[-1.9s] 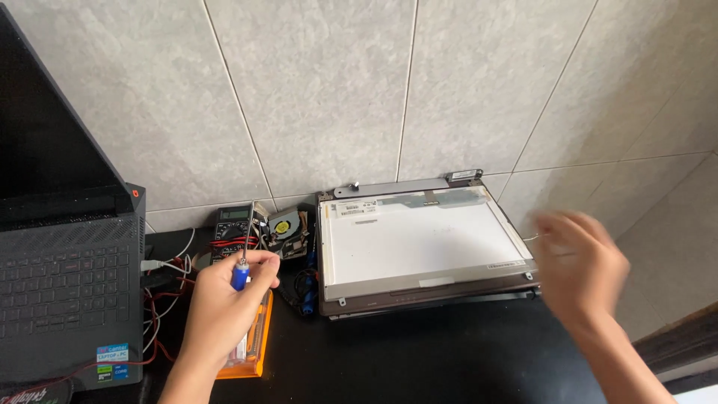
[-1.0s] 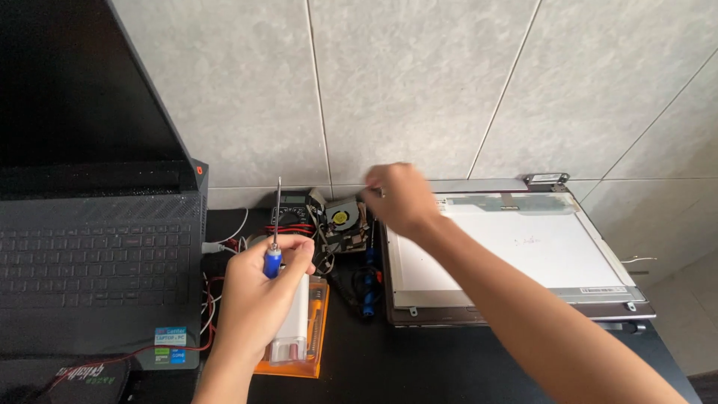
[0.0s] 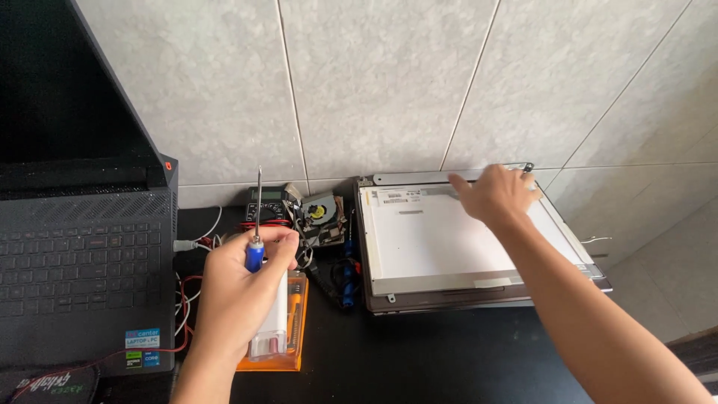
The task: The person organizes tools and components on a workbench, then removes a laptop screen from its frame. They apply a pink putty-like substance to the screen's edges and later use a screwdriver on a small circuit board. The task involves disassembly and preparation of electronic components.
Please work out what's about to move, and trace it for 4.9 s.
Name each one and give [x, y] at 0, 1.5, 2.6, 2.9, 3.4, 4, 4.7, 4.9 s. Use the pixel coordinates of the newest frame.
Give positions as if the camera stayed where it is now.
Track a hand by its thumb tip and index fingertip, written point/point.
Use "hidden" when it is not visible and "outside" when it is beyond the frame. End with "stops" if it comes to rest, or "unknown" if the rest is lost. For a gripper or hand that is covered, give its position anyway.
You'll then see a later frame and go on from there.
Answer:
blue-handled screwdriver: [256, 242] [135, 248] [154, 244] [160, 244] [165, 242] [323, 268] [352, 278] [348, 277]
long grey cover strip: [432, 177] [444, 161] [207, 213] [194, 223] [201, 231] stops
left hand: [293, 238]/[299, 241] [184, 228]/[194, 230] [199, 227]/[211, 229] [205, 227]/[215, 234] [209, 224]/[221, 228] [349, 262]/[352, 268] [381, 272]/[368, 268] [379, 271]/[360, 262]
right hand: [449, 176]/[484, 194] [502, 148]/[503, 146] [247, 198]/[239, 213] [220, 220]/[224, 225] [232, 218]/[233, 223] [604, 253]/[601, 236] [580, 260]/[587, 261] [583, 263]/[590, 262]

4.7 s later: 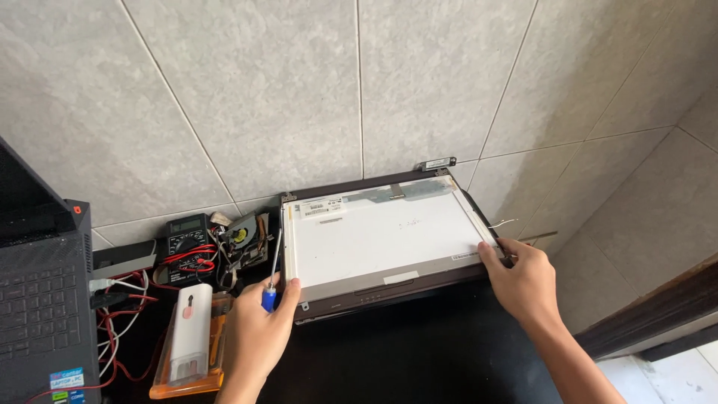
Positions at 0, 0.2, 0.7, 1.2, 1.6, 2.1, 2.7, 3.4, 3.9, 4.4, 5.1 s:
blue-handled screwdriver: [270, 291] [265, 290] [256, 298] [252, 288] [257, 289] [261, 298] [246, 294] [188, 384] outside outside outside
laptop LCD panel with brown bezel: [387, 241] [386, 240] [386, 244] [385, 242] [385, 244] [385, 248] [384, 238] [410, 278] [420, 359] outside outside
left hand: [295, 281]/[290, 278] [292, 280]/[282, 273] [286, 285]/[276, 279] [287, 280]/[285, 272] [291, 283]/[274, 276] [288, 288]/[277, 282] [276, 278]/[276, 270] [278, 354]/[268, 314] unknown
right hand: [483, 244]/[498, 243] [484, 247]/[499, 245] [489, 250]/[501, 248] [486, 237]/[496, 245] [480, 243]/[487, 267] [482, 250]/[496, 253] [489, 226]/[483, 233] [578, 278]/[563, 273] unknown

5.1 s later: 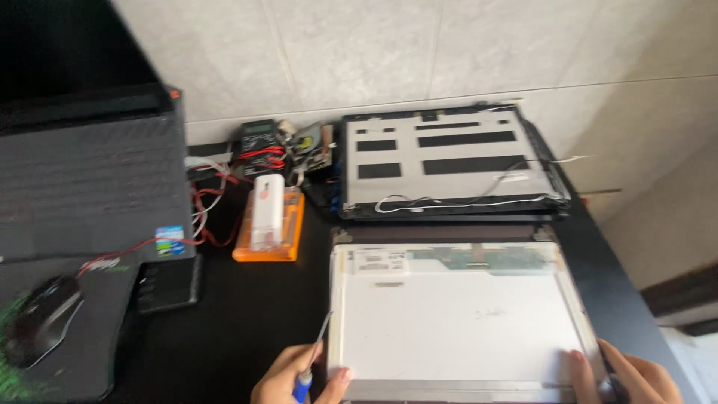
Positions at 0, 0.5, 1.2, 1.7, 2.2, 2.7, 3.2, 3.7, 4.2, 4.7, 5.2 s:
blue-handled screwdriver: [305, 375] [304, 373] [303, 387] [304, 385] [302, 327] [306, 321] [310, 316] stops
laptop LCD panel with brown bezel: [458, 320] [457, 317] [449, 326] [448, 325] [441, 271] stops
white cleaning brush kit body: [267, 203] [267, 203] [267, 203] [267, 203] [267, 203] [263, 203] [389, 321] [424, 303] [416, 306] [424, 313] [412, 303]
clear plastic cap: [266, 239] [266, 239] [266, 239] [266, 239] [266, 239] [336, 266] [467, 317] [440, 277] [442, 283] [477, 254] [472, 263]
pink cleaning pen: hidden hidden hidden hidden hidden hidden hidden hidden hidden [440, 294] [426, 274]
left hand: [346, 369]/[329, 348] [340, 364]/[329, 353] outside/[321, 338] outside/[322, 336] [306, 345]/[297, 305] [323, 326]/[313, 297] [329, 269]/[362, 264] [438, 300]/[441, 302] [437, 309]/[438, 296] [444, 324]/[441, 302] [429, 307]/[429, 292]
right hand: [571, 353]/[589, 352] [578, 350]/[604, 342] outside/[452, 354] outside/[395, 375] [287, 238]/[295, 253] [254, 230]/[270, 202] [429, 358]/[388, 263] [467, 309]/[435, 209] [431, 284]/[420, 282] [459, 226]/[441, 244] [420, 273]/[416, 272]

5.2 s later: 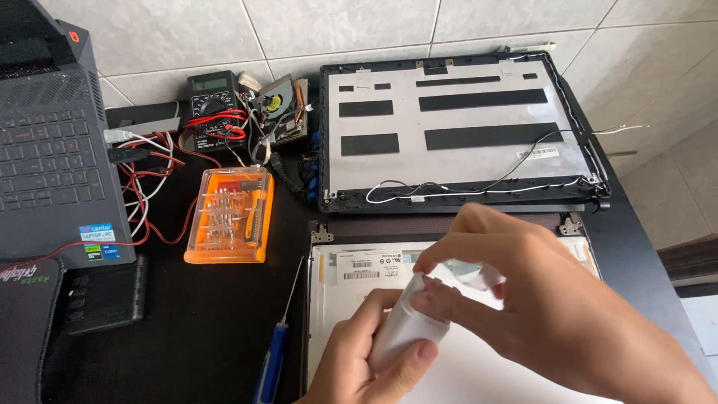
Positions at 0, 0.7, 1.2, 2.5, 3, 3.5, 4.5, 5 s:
white cleaning brush kit body: [406, 331] [404, 331] [357, 323] [325, 313] [352, 330] [348, 326] [334, 313] [354, 334]
clear plastic cap: [485, 276] [505, 266] [521, 259] [461, 306] [481, 269] [472, 269] [491, 264] hidden
pink cleaning pen: [424, 294] [463, 251] [426, 307] [382, 329] [417, 314] [410, 312] [390, 299] [416, 312]
left hand: [429, 347]/[427, 311] [428, 348]/[425, 312] [411, 333]/[405, 332] [387, 327]/[386, 319] [411, 344]/[415, 340] [408, 341]/[414, 323] [393, 321]/[393, 319] [413, 349]/[415, 333]
right hand: [416, 293]/[412, 288] [496, 224]/[477, 238] [441, 263]/[444, 287] [388, 374]/[402, 351] [413, 277]/[410, 310] [411, 262]/[414, 305] [438, 252]/[414, 269] [425, 255]/[453, 306]

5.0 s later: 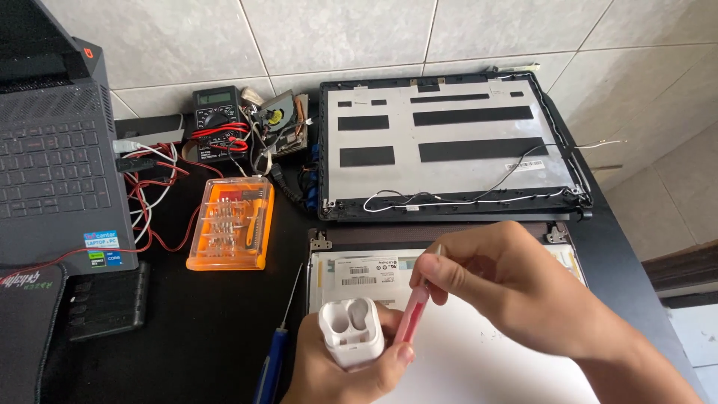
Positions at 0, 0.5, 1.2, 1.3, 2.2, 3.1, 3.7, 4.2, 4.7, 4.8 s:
white cleaning brush kit body: [352, 337] [347, 327] [313, 349] [307, 340] [362, 335] [395, 344] [401, 345] [397, 353] [399, 355] [395, 348]
clear plastic cap: hidden hidden hidden hidden [440, 269] [425, 313] [437, 318] [435, 329] [434, 332] [423, 321]
pink cleaning pen: [412, 314] [405, 297] [269, 240] [275, 262] [266, 255] stops
left hand: [409, 349]/[411, 335] [402, 337]/[406, 326] [369, 336]/[361, 342] [356, 327]/[355, 331] [366, 331]/[381, 302] [427, 349]/[430, 284] [434, 350]/[446, 312] [440, 355]/[444, 323] [435, 346]/[436, 312] [420, 347]/[430, 304]
right hand: [420, 259]/[446, 308] [403, 281]/[391, 318] [251, 213]/[281, 211] [268, 219]/[275, 207] [430, 197]/[412, 269] [447, 334]/[404, 263] [444, 334]/[389, 277] [449, 344]/[389, 291] [424, 360]/[380, 302] [392, 340]/[422, 360]

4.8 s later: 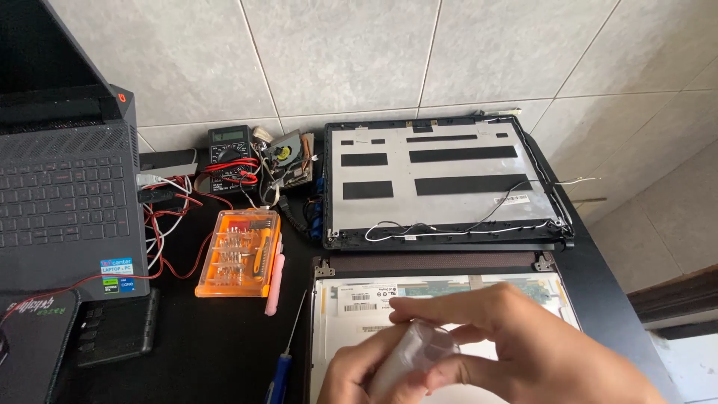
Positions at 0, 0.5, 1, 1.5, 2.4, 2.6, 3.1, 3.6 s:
white cleaning brush kit body: [401, 370] [390, 370] [398, 384] [400, 395] [389, 357] [390, 359] [391, 362] [434, 334]
clear plastic cap: [427, 341] [401, 329] [418, 346] [418, 362] [365, 315] [367, 317] [365, 309] [446, 284]
left hand: [424, 368]/[431, 329] [391, 340]/[421, 342] [386, 343]/[422, 357] [396, 352]/[422, 381] [386, 334]/[410, 338] [384, 338]/[409, 331] [376, 322]/[400, 304] [357, 337]/[369, 279]
right hand: [400, 358]/[427, 377] [421, 343]/[398, 307] [438, 381]/[417, 327] [428, 394]/[411, 335] [390, 367]/[386, 358] [392, 373]/[381, 348] [392, 390]/[373, 326] [427, 356]/[413, 320]

